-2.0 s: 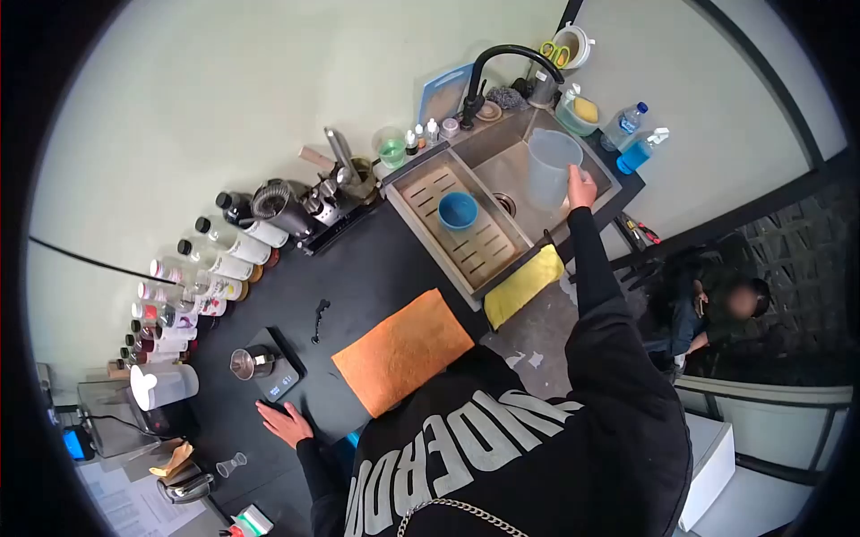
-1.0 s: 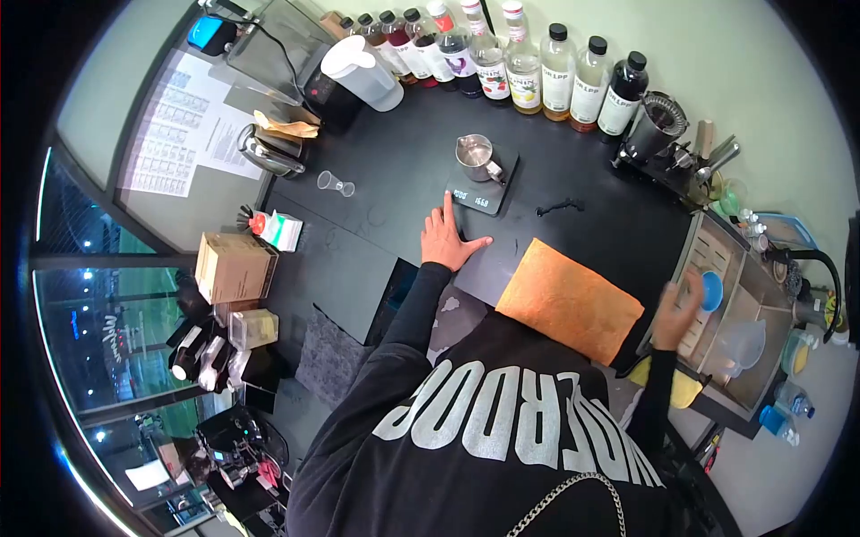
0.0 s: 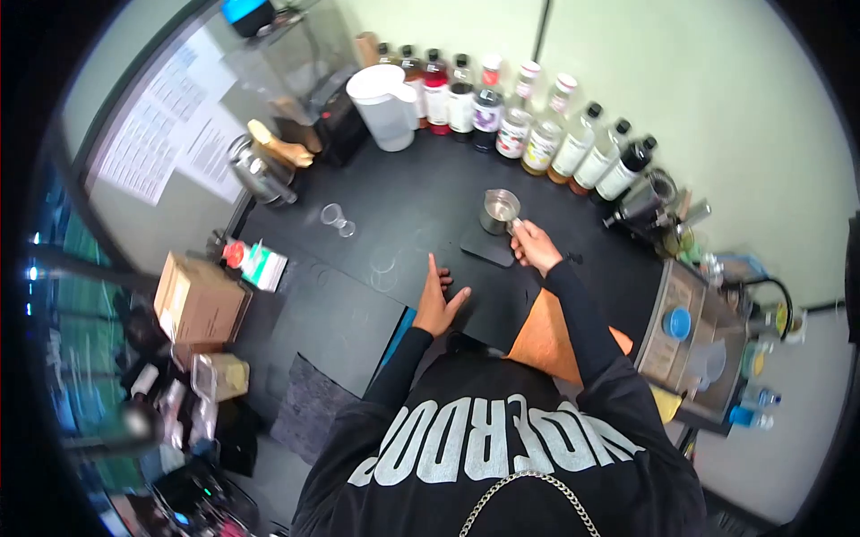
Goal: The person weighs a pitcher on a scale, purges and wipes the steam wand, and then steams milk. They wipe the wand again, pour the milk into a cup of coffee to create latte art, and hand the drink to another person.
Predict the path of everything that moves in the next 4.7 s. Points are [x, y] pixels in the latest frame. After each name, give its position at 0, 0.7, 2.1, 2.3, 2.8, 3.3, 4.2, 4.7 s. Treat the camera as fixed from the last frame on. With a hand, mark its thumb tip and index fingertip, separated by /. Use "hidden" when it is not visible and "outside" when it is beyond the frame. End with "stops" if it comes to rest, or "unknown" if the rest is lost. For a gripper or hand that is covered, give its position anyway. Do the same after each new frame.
steel milk pitcher: [500, 211] [444, 470] outside outside outside outside outside outside
left hand: [469, 294]/[427, 257] [471, 471]/[417, 480] outside outside outside outside outside outside
right hand: [512, 224]/[511, 236] [472, 460]/[482, 463] outside outside outside outside outside outside

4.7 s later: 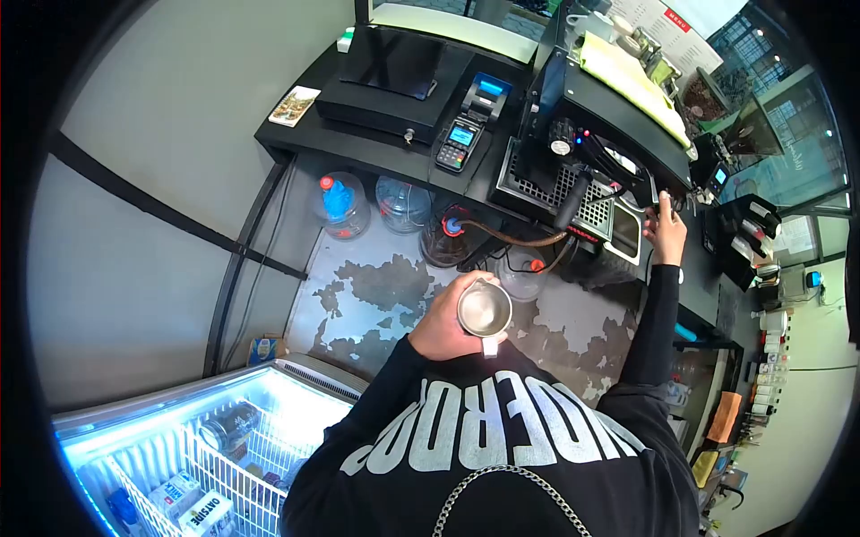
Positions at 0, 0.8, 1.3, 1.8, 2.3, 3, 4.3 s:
steel milk pitcher: [484, 310] [473, 311] [484, 317] [491, 321] [505, 325] [516, 327] [604, 326]
steam wand: [607, 196] [607, 196] [607, 196] [607, 196] [607, 196] [607, 196] [628, 234]
left hand: [500, 342]/[488, 274] [492, 344]/[485, 281] [495, 345]/[485, 280] [496, 345]/[488, 286] [505, 351]/[509, 290] [522, 352]/[525, 298] [613, 339]/[600, 301]
right hand: [663, 194]/[656, 205] [656, 207]/[674, 208] [664, 200]/[663, 208] [673, 201]/[669, 211] [659, 219]/[669, 197] [623, 211]/[623, 215] [635, 224]/[626, 223]

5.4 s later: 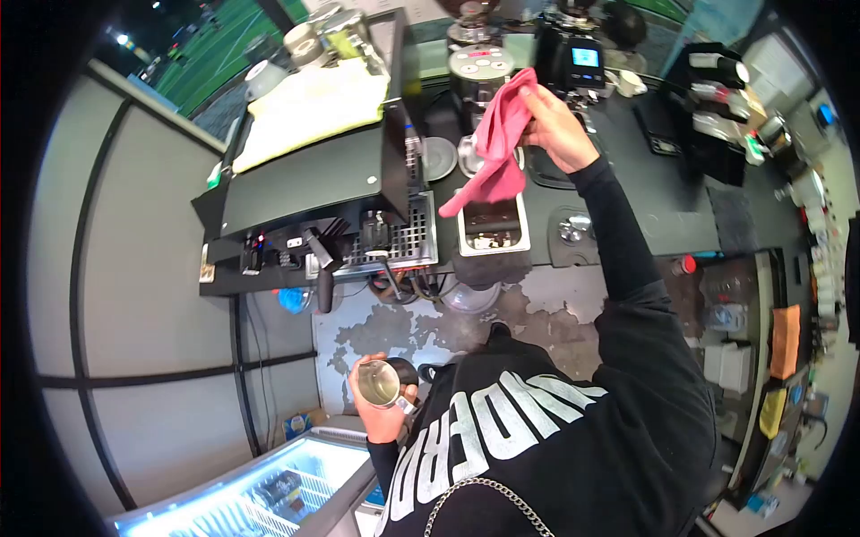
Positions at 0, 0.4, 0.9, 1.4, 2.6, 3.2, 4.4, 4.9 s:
steel milk pitcher: [382, 383] [355, 377] [311, 399] [304, 402] [297, 407] [306, 399] [389, 380] [389, 380]
pink cloth: [497, 145] [559, 251] [450, 356] [469, 358] [390, 296] [452, 350] [572, 174] [519, 231]
left hand: [415, 388]/[367, 357] [383, 392]/[348, 349] [334, 414]/[305, 373] [327, 416]/[296, 377] [323, 424]/[289, 385] [328, 419]/[300, 372] [425, 386]/[373, 351] [425, 386]/[371, 352]
right hand: [524, 95]/[510, 102] [585, 216]/[573, 197] [521, 342]/[490, 316] [492, 340]/[503, 298] [389, 286]/[392, 261] [450, 339]/[457, 306] [601, 176]/[591, 152] [550, 206]/[518, 201]

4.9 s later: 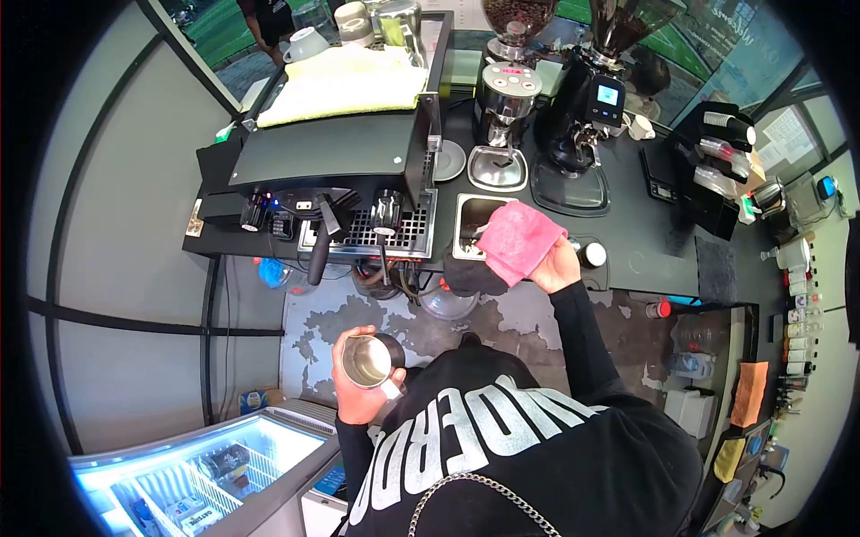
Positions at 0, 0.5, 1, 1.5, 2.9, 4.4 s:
steel milk pitcher: [370, 360] [372, 360] [384, 356] [384, 362] [371, 379] [397, 320]
pink cloth: [517, 240] [529, 215] [530, 225] [482, 193] [443, 153] [447, 167]
left hand: [404, 371]/[357, 329] [409, 371]/[359, 330] [419, 366]/[371, 323] [419, 372]/[368, 333] [407, 384]/[355, 356] [413, 338]/[392, 299]
right hand: [550, 223]/[521, 213] [590, 205]/[542, 182] [588, 208]/[539, 193] [491, 192]/[477, 185] [436, 175]/[445, 144] [414, 329]/[416, 310]

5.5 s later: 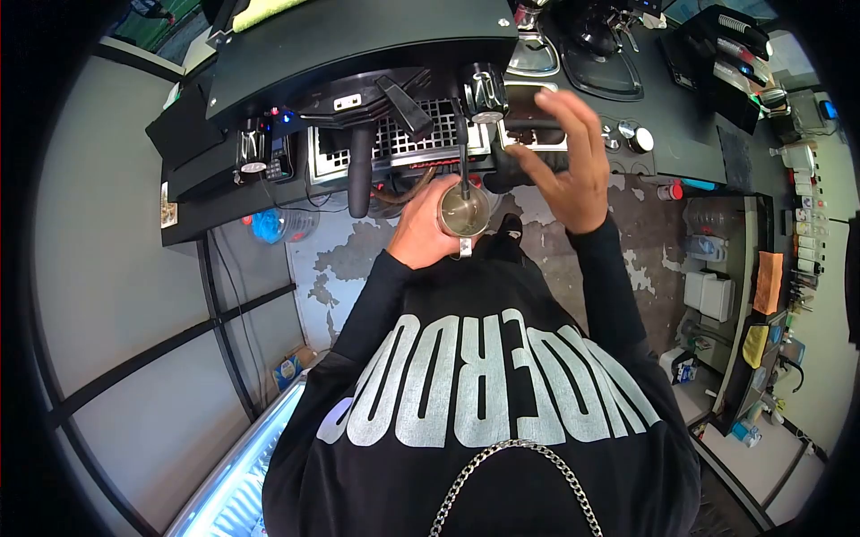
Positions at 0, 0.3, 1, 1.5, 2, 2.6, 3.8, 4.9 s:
steel milk pitcher: [464, 212] [466, 207] [464, 199] [464, 192] [464, 188] [464, 184] [465, 190] [466, 193]
left hand: [476, 235]/[458, 179] [475, 231]/[456, 177] [476, 228]/[456, 172] [480, 221]/[456, 161] [476, 218]/[451, 155] [477, 213]/[452, 152] [476, 219]/[453, 178] [475, 221]/[458, 172]
right hand: [513, 149]/[538, 101] [478, 127]/[482, 85] [469, 121]/[477, 88] [472, 121]/[474, 90] [472, 122]/[475, 90] [474, 121]/[474, 92] [447, 156]/[461, 144] unknown

